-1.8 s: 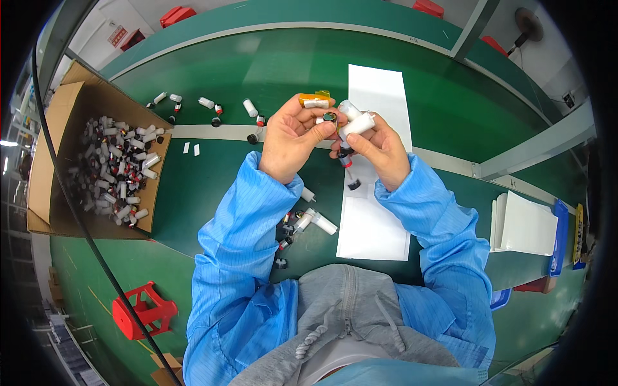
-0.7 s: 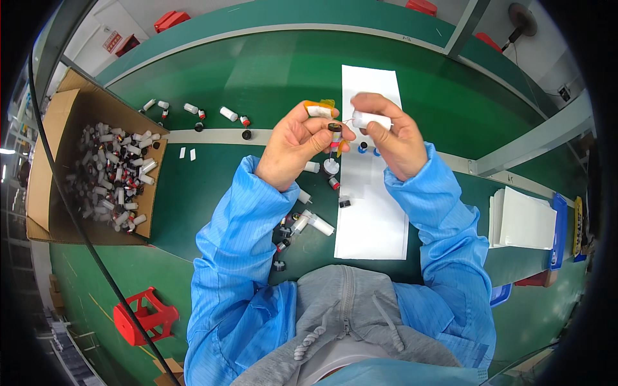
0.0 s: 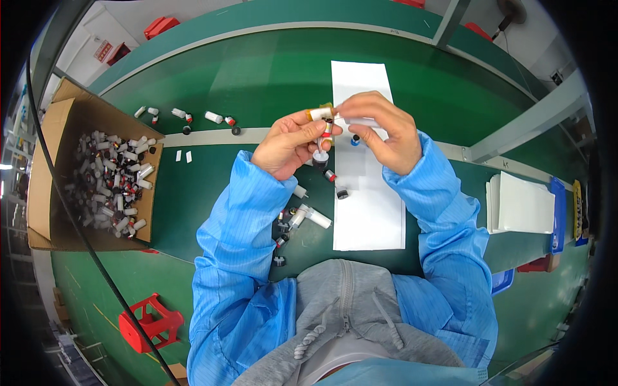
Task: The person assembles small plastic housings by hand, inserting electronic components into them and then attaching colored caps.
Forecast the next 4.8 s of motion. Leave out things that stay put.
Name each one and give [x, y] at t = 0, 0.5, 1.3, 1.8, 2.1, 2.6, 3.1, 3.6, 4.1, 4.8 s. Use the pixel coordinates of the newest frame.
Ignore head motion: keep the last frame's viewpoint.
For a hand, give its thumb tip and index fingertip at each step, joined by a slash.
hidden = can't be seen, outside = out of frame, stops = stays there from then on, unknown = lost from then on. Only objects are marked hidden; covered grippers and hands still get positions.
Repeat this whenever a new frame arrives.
wired assembly with white tube and black cap: [330, 137] [349, 146] [349, 144] [353, 144] [351, 144] [352, 143] [342, 130] [347, 130] [349, 149] [262, 111]
left hand: [318, 116]/[329, 110] [347, 138]/[362, 134] [350, 150]/[356, 135] [350, 153]/[356, 136] [351, 153]/[356, 135] [351, 154]/[357, 137] [346, 143]/[349, 123] [348, 147]/[353, 122] [349, 149]/[359, 137] [345, 152]/[347, 129]
right hand: [355, 129]/[348, 116] [380, 168]/[378, 151] [375, 161]/[370, 150] [376, 158]/[371, 144] [378, 159]/[370, 144] [381, 158]/[377, 153] [371, 143]/[372, 141] [366, 136]/[367, 154] [361, 147]/[355, 148] [357, 145]/[357, 134]

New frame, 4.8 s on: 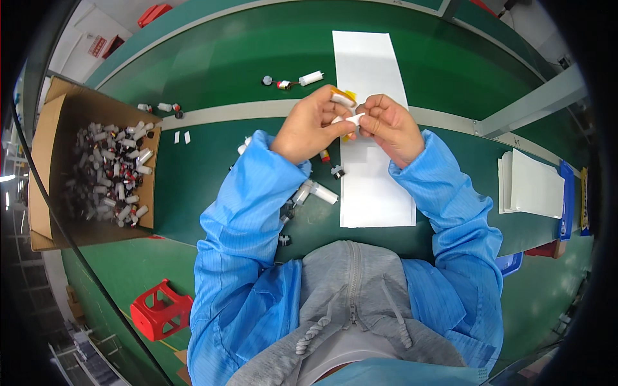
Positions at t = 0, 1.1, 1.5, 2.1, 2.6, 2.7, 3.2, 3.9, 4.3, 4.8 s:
wired assembly with white tube and black cap: [325, 156] [364, 122] [371, 118] [366, 120] [354, 98] [354, 96] [299, 90] [248, 93] stops
left hand: [350, 125]/[350, 101] [359, 119]/[356, 111] [349, 120]/[341, 106] [356, 121]/[369, 115] [356, 124]/[357, 101] [356, 124]/[358, 99] [302, 96]/[293, 79] [343, 114]/[335, 97] [344, 114]/[352, 102] [344, 108]/[359, 100]
right hand: [362, 118]/[361, 106] [372, 120]/[378, 79] [369, 124]/[370, 92] [382, 104]/[393, 78] [365, 117]/[362, 119] [364, 118]/[361, 118] [331, 182]/[333, 171] [370, 117]/[359, 98] [382, 120]/[367, 104] [378, 147]/[375, 135]

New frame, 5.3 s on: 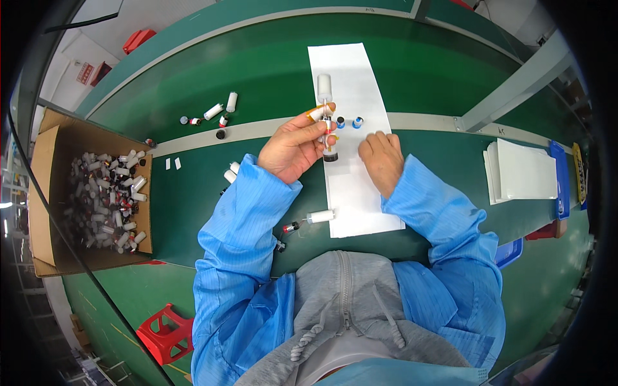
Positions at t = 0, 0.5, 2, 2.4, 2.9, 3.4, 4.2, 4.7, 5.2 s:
wired assembly with white tube and black cap: [327, 118] [334, 125] [356, 140] [340, 122] [322, 108] [338, 124] [243, 102] stops
left hand: [323, 124]/[334, 108] [332, 132]/[342, 115] [358, 151]/[365, 136] [343, 134]/[348, 114] [326, 124]/[326, 102] [331, 129]/[336, 115] [327, 125]/[313, 99] [319, 126]/[300, 97] [271, 247]/[259, 189]
right hand: [368, 156]/[366, 152] [369, 150]/[368, 137] [361, 129]/[365, 126] [387, 114]/[384, 112] [342, 108]/[335, 113] [337, 129]/[333, 128] [333, 125]/[339, 99] [335, 128]/[340, 110] [330, 231]/[305, 171]

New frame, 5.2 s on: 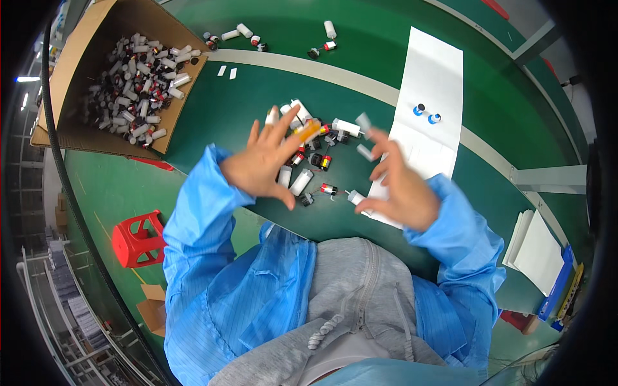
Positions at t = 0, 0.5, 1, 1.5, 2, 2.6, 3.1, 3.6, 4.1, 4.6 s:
wired assembly with white tube and black cap: [336, 193] [362, 144] [378, 126] [375, 128] [380, 134] [374, 115] [366, 97] [269, 45] stops
wired assembly with white tube and black cap: hidden hidden [297, 128] [297, 128] [297, 128] [297, 128] [324, 128] [350, 128] [377, 129] [359, 122]
left hand: [296, 195]/[314, 131] [322, 123]/[331, 90] [368, 125]/[357, 116] [363, 127]/[365, 113] [369, 131]/[384, 129] [377, 140]/[382, 118] [376, 115]/[367, 90] [324, 100]/[337, 87] [371, 137]/[371, 111] [354, 127]/[359, 108]
right hand: [365, 207]/[372, 135] [381, 145]/[399, 77] [399, 135]/[418, 87] [393, 128]/[414, 87] [401, 115]/[428, 74] [383, 133]/[395, 104] [386, 124]/[404, 87] [392, 118]/[405, 79] [401, 120]/[400, 89] [421, 102]/[411, 88]

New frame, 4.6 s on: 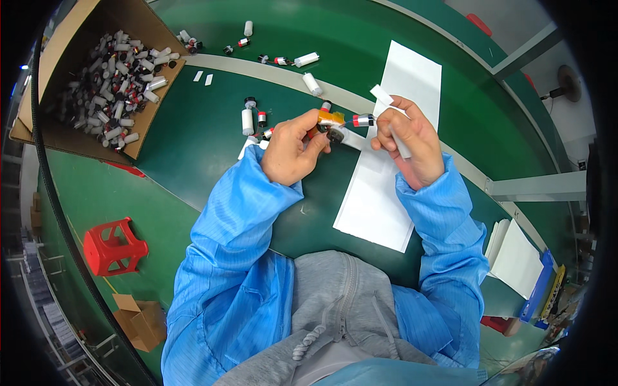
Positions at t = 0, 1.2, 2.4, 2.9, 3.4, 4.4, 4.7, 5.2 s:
wired assembly with white tube and black cap: [333, 133] [326, 125] [345, 158] [336, 133] [337, 160] [264, 48] stops
wired assembly with white tube and black cap: [359, 121] [350, 130] [299, 105] [299, 105] [299, 105] [368, 154] [389, 128] [373, 138]
left hand: [327, 139]/[334, 120] [318, 128]/[320, 117] [336, 145]/[353, 140] [344, 153]/[351, 130] [348, 174]/[357, 162] [367, 159]/[365, 142] [371, 164]/[363, 134] [351, 138]/[362, 127]
right hand: [398, 114]/[388, 101] [378, 133]/[387, 102] [368, 149]/[374, 111] [358, 145]/[354, 146] [352, 174]/[352, 174] [379, 145]/[372, 119] [394, 132]/[385, 111] [392, 126]/[387, 109]

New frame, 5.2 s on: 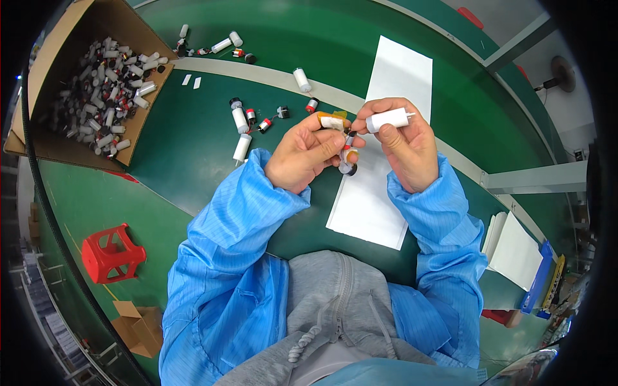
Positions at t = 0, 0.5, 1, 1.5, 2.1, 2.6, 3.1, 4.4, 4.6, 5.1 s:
wired assembly with white tube and black cap: [362, 135] [355, 147] [359, 157] [361, 154] [371, 150] [299, 76] [276, 83] stops
wired assembly with white tube and black cap: [308, 96] [308, 96] [308, 96] [308, 96] [308, 96] [308, 96] [381, 149] [367, 169] [365, 164] [364, 157]
left hand: [340, 135]/[352, 124] [344, 148]/[361, 142] [352, 156]/[363, 150] [355, 157]/[367, 149] [358, 173]/[371, 148] [316, 82]/[296, 58] [367, 160]/[365, 143] [363, 185]/[374, 167] [363, 180]/[370, 160] [364, 179]/[368, 153]
right hand: [382, 122]/[375, 105] [384, 159]/[385, 142] [387, 167]/[391, 156] [396, 191]/[394, 189] [372, 167]/[368, 166] [368, 167]/[366, 167] [395, 150]/[373, 142] [395, 173]/[396, 166] [395, 184]/[397, 181] [384, 166]/[382, 165]

